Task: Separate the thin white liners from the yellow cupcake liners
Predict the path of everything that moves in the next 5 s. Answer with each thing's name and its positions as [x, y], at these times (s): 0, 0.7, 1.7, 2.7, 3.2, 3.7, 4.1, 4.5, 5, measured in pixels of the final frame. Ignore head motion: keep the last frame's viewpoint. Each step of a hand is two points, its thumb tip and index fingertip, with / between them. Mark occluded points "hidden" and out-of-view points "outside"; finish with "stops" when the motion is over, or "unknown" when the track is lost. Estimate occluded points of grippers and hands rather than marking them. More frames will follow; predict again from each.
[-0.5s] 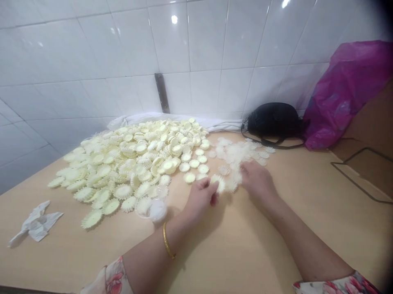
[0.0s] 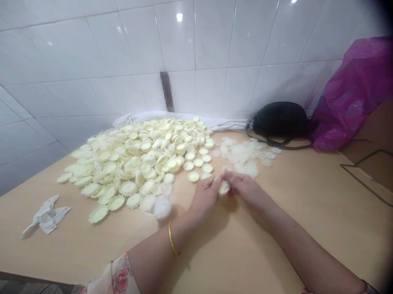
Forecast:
stack of yellow cupcake liners: [224, 188] [230, 180] [230, 184] [226, 188] [226, 188] [219, 190] [221, 192] [222, 186] [221, 188]
thin white liner: hidden hidden [228, 170] [242, 168] [242, 171] hidden hidden hidden hidden
thin white liner: hidden hidden hidden hidden hidden hidden [227, 171] [242, 172] hidden
left hand: [224, 177]/[223, 191] [229, 182]/[228, 188] [231, 185]/[226, 190] [230, 183]/[220, 191] [229, 183]/[223, 191] [219, 176]/[218, 187] [221, 175]/[223, 192] [227, 179]/[216, 186] [222, 176]/[222, 189]
right hand: [225, 172]/[222, 185] [228, 174]/[230, 178] [227, 170]/[231, 183] [242, 162]/[247, 173] [246, 169]/[238, 170] [228, 172]/[225, 179] [227, 174]/[233, 182] [248, 171]/[238, 167] [229, 170]/[223, 175]

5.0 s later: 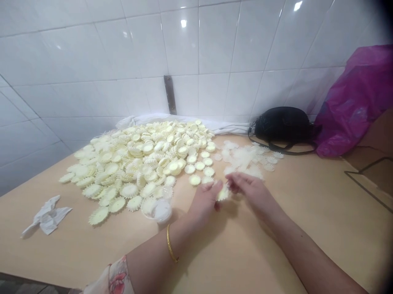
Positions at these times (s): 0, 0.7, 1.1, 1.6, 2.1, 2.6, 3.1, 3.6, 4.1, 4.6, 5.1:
stack of yellow cupcake liners: [223, 193] [227, 190] [225, 189] [225, 193] [223, 196] [219, 192] [222, 189] [223, 189] [222, 196] [220, 195] [217, 185]
thin white liner: hidden hidden hidden hidden hidden hidden hidden hidden hidden [239, 175] [234, 187]
left hand: [224, 180]/[224, 194] [234, 187]/[230, 194] [229, 188]/[225, 196] [228, 186]/[227, 194] [222, 178]/[227, 198] [220, 177]/[220, 194] [227, 187]/[217, 191] [225, 187]/[221, 195] [228, 182]/[227, 195] [224, 180]/[220, 193] [228, 188]/[220, 187]
right hand: [231, 175]/[225, 179] [228, 179]/[233, 188] [241, 175]/[237, 178] [229, 177]/[225, 186] [224, 184]/[229, 191] [232, 187]/[231, 174] [248, 180]/[237, 178] [241, 179]/[231, 175] [224, 182]/[219, 189] [237, 172]/[242, 179] [228, 182]/[232, 178]

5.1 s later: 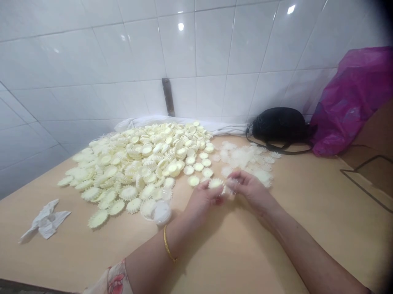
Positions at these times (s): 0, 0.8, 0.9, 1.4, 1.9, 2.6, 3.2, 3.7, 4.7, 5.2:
stack of yellow cupcake liners: [216, 185] [222, 189] [222, 190] [224, 193] [216, 185] [220, 193] [222, 190] [221, 188] [220, 185] [228, 191]
left hand: [226, 189]/[219, 188] [222, 185]/[217, 197] [223, 184]/[217, 197] [225, 182]/[223, 196] [224, 185]/[219, 192] [224, 183]/[222, 198] [226, 187]/[223, 192] [224, 185]/[220, 195] [229, 186]/[220, 187] [229, 192]/[227, 192]
right hand: [226, 182]/[230, 178] [222, 180]/[220, 190] [222, 181]/[220, 190] [221, 185]/[224, 188] [240, 179]/[234, 177] [222, 185]/[220, 192] [233, 174]/[235, 182] [229, 175]/[223, 183] [221, 183]/[224, 192] [220, 184]/[229, 195]

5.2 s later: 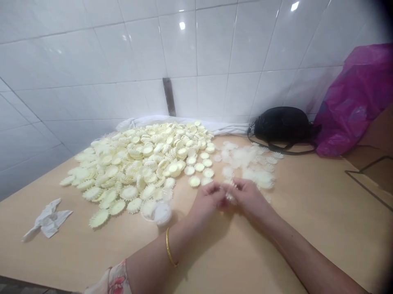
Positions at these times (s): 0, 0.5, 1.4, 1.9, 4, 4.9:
stack of yellow cupcake liners: [228, 192] [225, 185] [244, 174] [232, 184] [208, 181] [219, 184]
left hand: [230, 193]/[228, 192] [230, 186]/[221, 187] [225, 188]/[223, 191] [222, 184]/[224, 183] [217, 187]/[213, 185] [222, 185]/[217, 196]

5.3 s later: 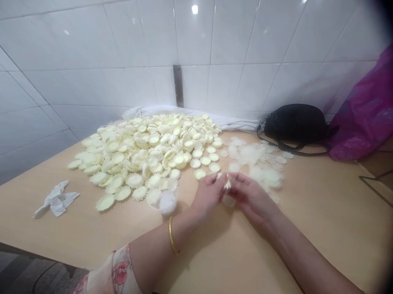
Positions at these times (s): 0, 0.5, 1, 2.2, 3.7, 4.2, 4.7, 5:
stack of yellow cupcake liners: [227, 183] [228, 181] [229, 180] [230, 183] [221, 178] [219, 177] [225, 178] [230, 188]
left hand: [229, 174]/[224, 188] [226, 173]/[224, 181] [222, 171]/[222, 166] [227, 172]/[225, 179] [227, 178]/[222, 186] [223, 175]/[219, 187] [235, 180]/[228, 193] [232, 179]/[228, 195]
right hand: [230, 178]/[226, 179] [232, 189]/[224, 188] [230, 176]/[231, 182] [232, 177]/[230, 190] [264, 173]/[254, 175] [263, 168]/[257, 159] [230, 175]/[223, 186] [234, 176]/[228, 186]

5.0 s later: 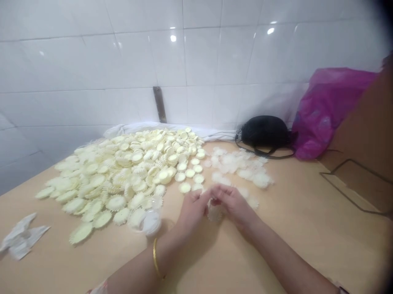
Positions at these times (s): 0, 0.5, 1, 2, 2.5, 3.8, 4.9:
left hand: [213, 190]/[212, 205] [202, 182]/[209, 198] [207, 197]/[204, 196] [214, 196]/[210, 195] [213, 191]/[211, 203] [214, 192]/[207, 192] [210, 190]/[209, 195]
right hand: [213, 187]/[210, 197] [214, 187]/[217, 193] [212, 197]/[212, 183] [239, 177]/[235, 174] [214, 186]/[211, 199] [214, 188]/[223, 199] [212, 195]/[215, 193]

